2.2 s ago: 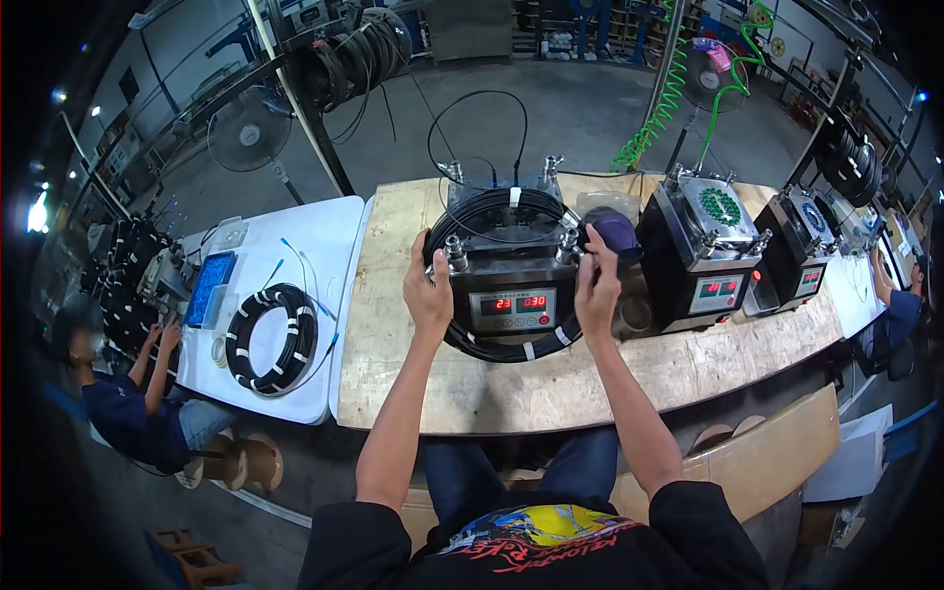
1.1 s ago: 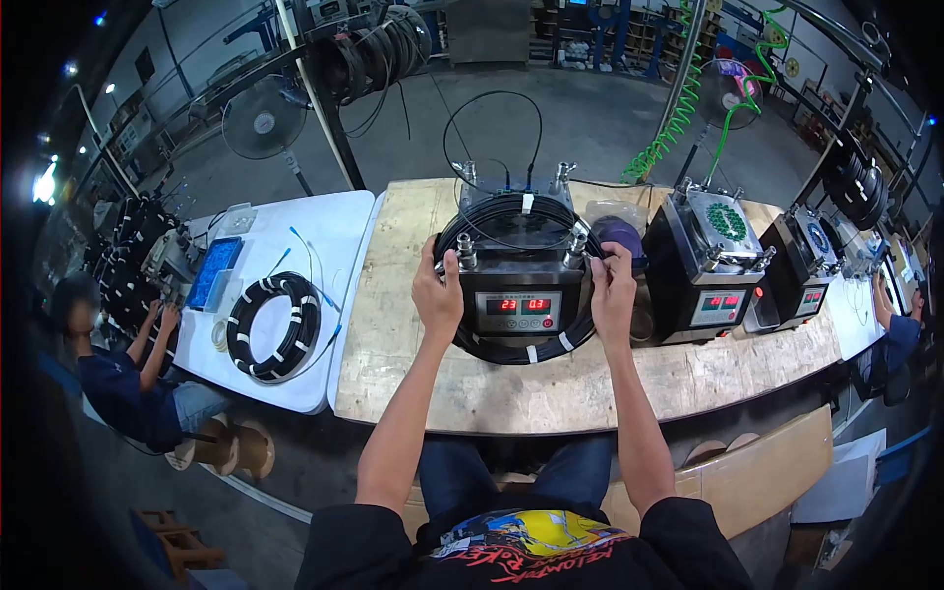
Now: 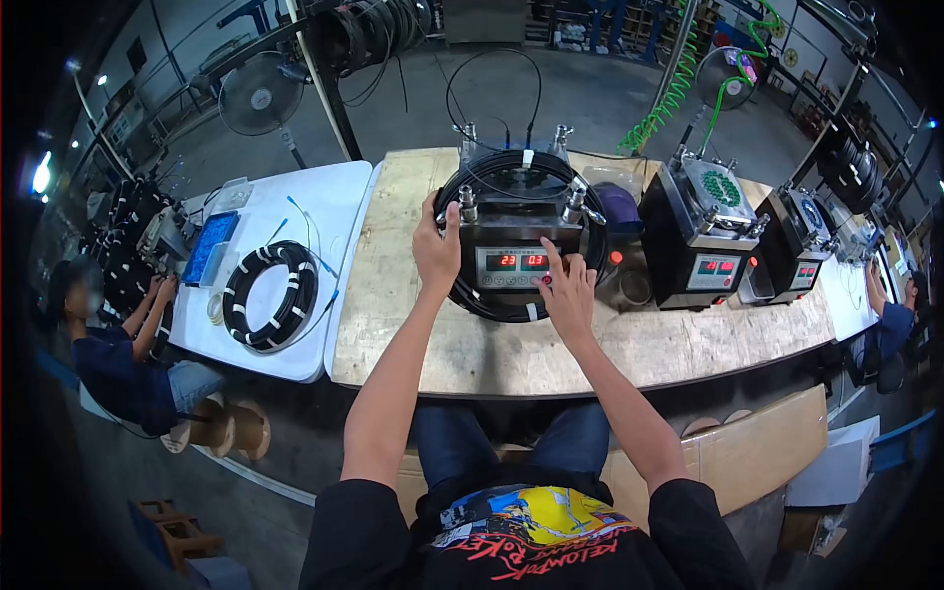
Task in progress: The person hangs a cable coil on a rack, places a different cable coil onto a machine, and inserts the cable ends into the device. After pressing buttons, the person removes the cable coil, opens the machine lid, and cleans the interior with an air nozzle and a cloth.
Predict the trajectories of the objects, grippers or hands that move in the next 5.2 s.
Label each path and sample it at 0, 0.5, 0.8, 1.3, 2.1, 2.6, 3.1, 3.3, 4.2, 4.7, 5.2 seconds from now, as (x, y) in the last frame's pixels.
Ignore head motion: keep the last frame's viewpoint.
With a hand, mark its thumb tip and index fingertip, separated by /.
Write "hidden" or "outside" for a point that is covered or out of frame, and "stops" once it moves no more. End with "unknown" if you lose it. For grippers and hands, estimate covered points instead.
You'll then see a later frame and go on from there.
left hand: (456, 204)/(439, 194) (455, 203)/(437, 193) (454, 203)/(437, 194) (454, 204)/(438, 196) (424, 186)/(444, 210) (432, 189)/(439, 215) (430, 193)/(438, 210) (439, 203)/(435, 206) (453, 109)/(459, 129) (455, 118)/(458, 129) (476, 133)/(463, 134)
right hand: (538, 282)/(548, 241) (539, 281)/(547, 242) (540, 281)/(548, 241) (539, 281)/(547, 241) (611, 192)/(595, 204) (606, 187)/(595, 210) (610, 191)/(595, 200) (604, 207)/(610, 203) (573, 120)/(565, 127) (569, 125)/(566, 134) (567, 136)/(566, 130)

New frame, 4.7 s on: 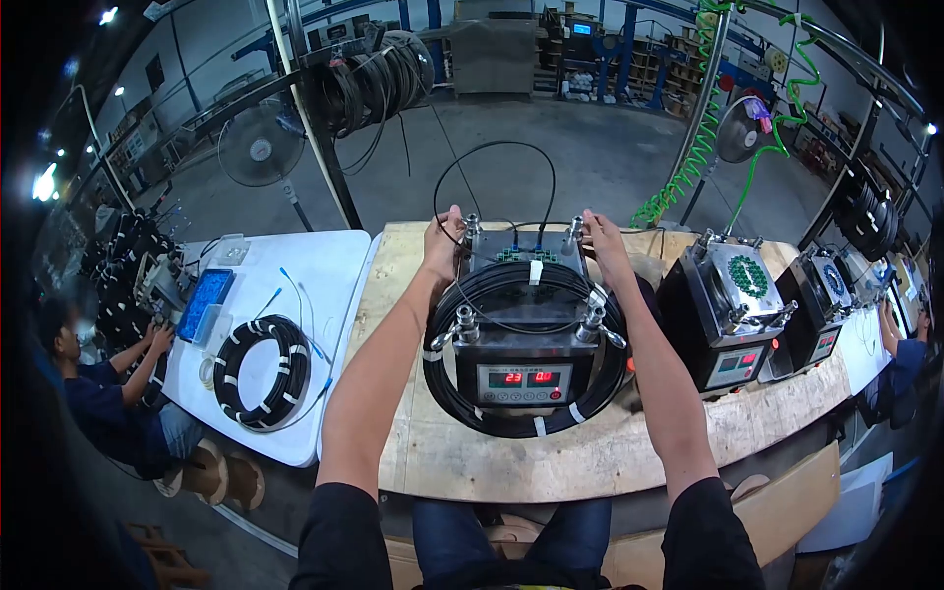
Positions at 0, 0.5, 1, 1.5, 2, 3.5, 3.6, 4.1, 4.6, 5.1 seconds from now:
left hand: (456, 204)/(459, 215) (478, 232)/(465, 227) (422, 315)/(442, 315) (420, 342)/(443, 371) (453, 379)/(448, 377) (452, 381)/(439, 371) (452, 380)/(440, 371) (452, 380)/(430, 365) (452, 379)/(434, 367) (453, 380)/(438, 370)
right hand: (585, 212)/(581, 220) (585, 235)/(583, 223) (630, 311)/(611, 306) (630, 320)/(608, 343) (608, 371)/(641, 348) (617, 389)/(625, 370) (619, 388)/(626, 369) (623, 381)/(627, 374) (619, 376)/(630, 371) (619, 378)/(631, 367)

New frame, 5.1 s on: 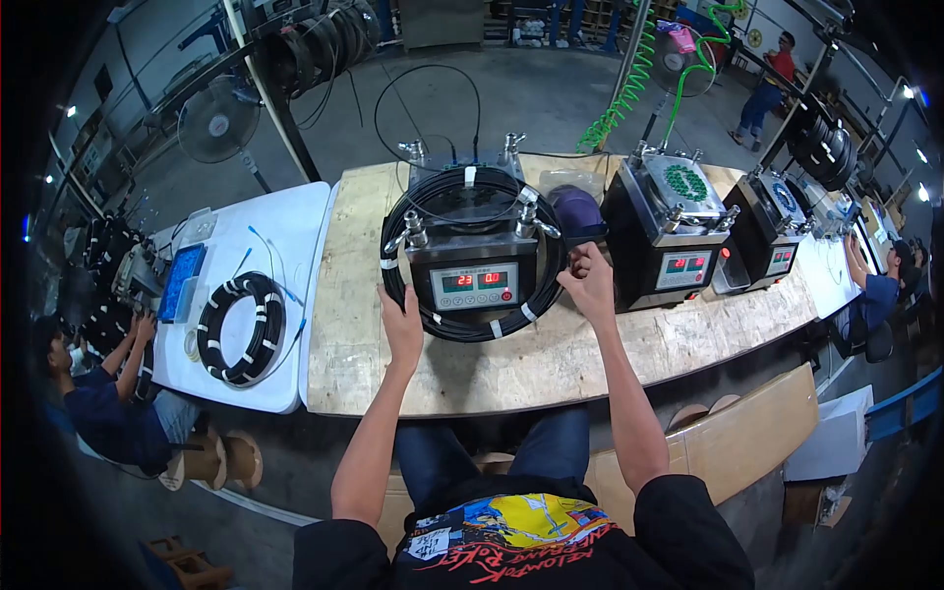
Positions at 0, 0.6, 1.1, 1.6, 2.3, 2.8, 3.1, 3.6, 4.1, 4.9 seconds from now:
left hand: (410, 287)/(396, 283) (409, 284)/(400, 281) (381, 225)/(396, 237) (382, 230)/(400, 243) (398, 240)/(393, 243) (378, 255)/(366, 245) (428, 311)/(413, 310) (411, 322)/(423, 321) (422, 313)/(414, 314) (426, 313)/(414, 316)
right hand: (561, 271)/(572, 261) (568, 269)/(576, 258) (561, 208)/(550, 225) (566, 204)/(552, 236) (549, 221)/(555, 231) (574, 243)/(577, 248) (535, 310)/(543, 313) (506, 327)/(515, 340) (443, 322)/(446, 314) (435, 336)/(437, 329)

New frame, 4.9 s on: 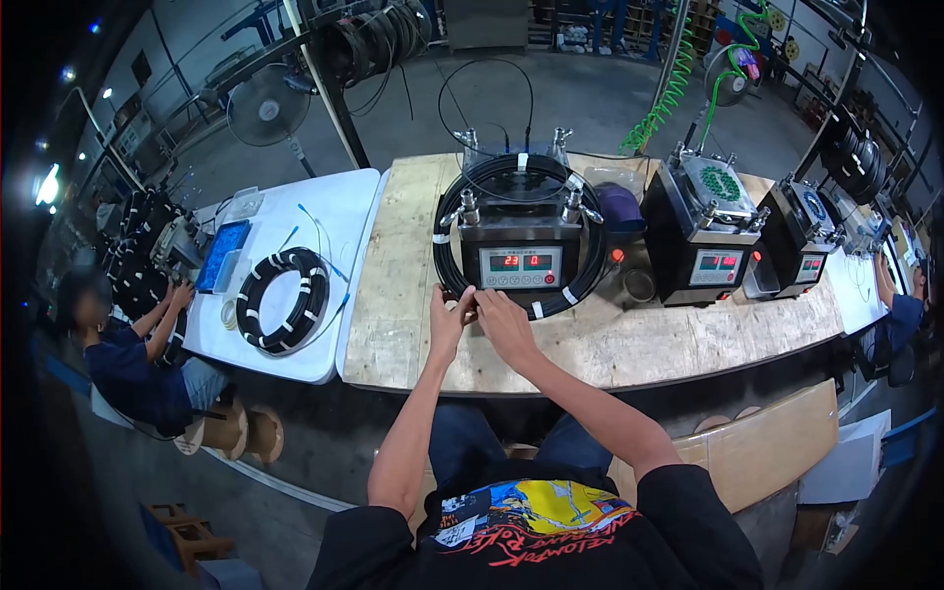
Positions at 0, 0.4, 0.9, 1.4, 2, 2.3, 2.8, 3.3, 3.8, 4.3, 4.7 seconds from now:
left hand: (472, 288)/(461, 291) (431, 249)/(443, 253) (440, 193)/(448, 218) (457, 176)/(462, 169) (481, 167)/(477, 162) (435, 194)/(441, 180) (438, 219)/(445, 217) (460, 259)/(454, 265) (471, 283)/(444, 287) (470, 285)/(453, 282) (450, 262)/(453, 272)
right hand: (480, 310)/(482, 304) (596, 257)/(593, 252) (606, 191)/(594, 217) (583, 170)/(573, 159) (554, 167)/(551, 154) (595, 174)/(580, 168) (612, 210)/(594, 233) (586, 253)/(613, 228) (580, 266)/(587, 270) (578, 266)/(588, 261) (590, 258)/(591, 257)

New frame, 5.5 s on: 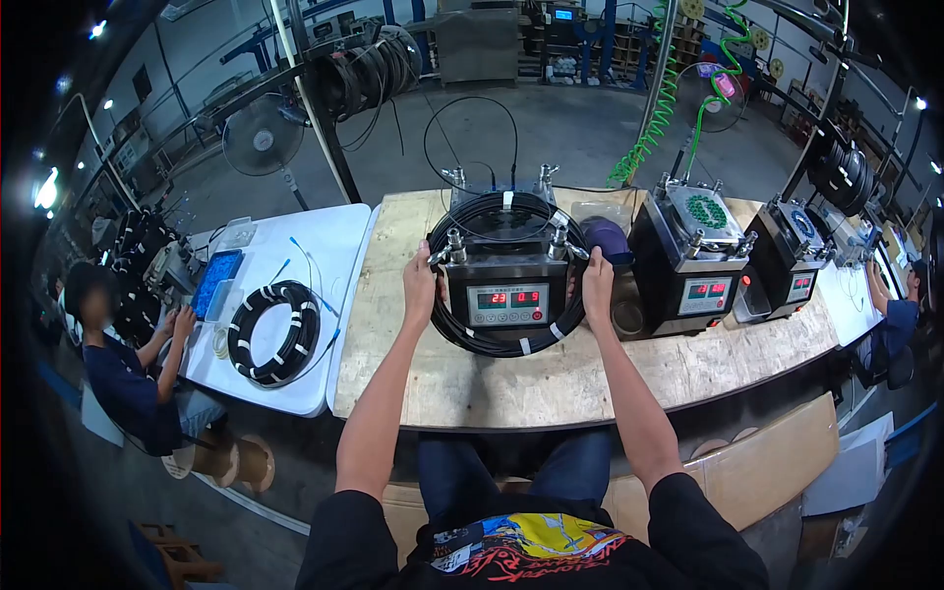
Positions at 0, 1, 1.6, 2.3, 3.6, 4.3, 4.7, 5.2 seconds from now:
left hand: (420, 241)/(439, 267) (425, 226)/(440, 256) (425, 256)/(440, 277) (421, 257)/(425, 252) (441, 165)/(444, 178) (445, 186)/(447, 189) (442, 210)/(452, 218) (445, 212)/(448, 230)
right hand: (599, 246)/(580, 271) (592, 220)/(576, 232) (601, 249)/(579, 273) (599, 256)/(595, 255) (559, 162)/(558, 167) (567, 180)/(566, 175) (563, 202)/(565, 218) (557, 204)/(559, 218)

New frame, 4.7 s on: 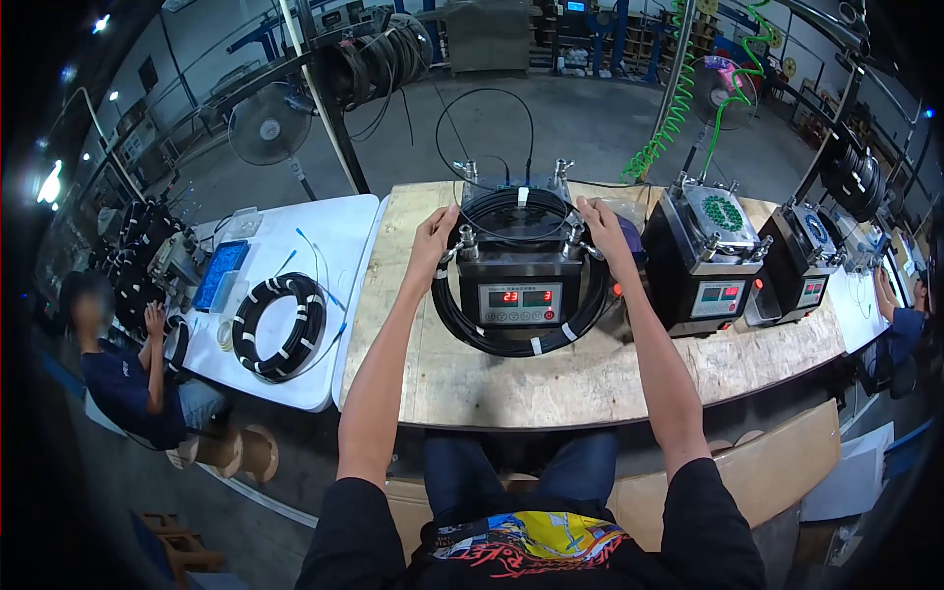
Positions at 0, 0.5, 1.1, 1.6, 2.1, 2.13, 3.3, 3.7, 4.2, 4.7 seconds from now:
left hand: (454, 206)/(464, 214) (457, 207)/(460, 226) (437, 252)/(450, 266) (439, 239)/(450, 270) (442, 267)/(448, 281) (443, 271)/(448, 284) (439, 287)/(447, 294) (433, 229)/(449, 257) (434, 228)/(454, 251) (438, 201)/(458, 217)
right hand: (580, 199)/(581, 216) (573, 202)/(574, 215) (610, 251)/(598, 255) (605, 236)/(600, 242) (603, 271)/(625, 256) (601, 276)/(626, 264) (607, 278)/(617, 265) (612, 237)/(598, 256) (610, 233)/(602, 255) (604, 218)/(585, 230)

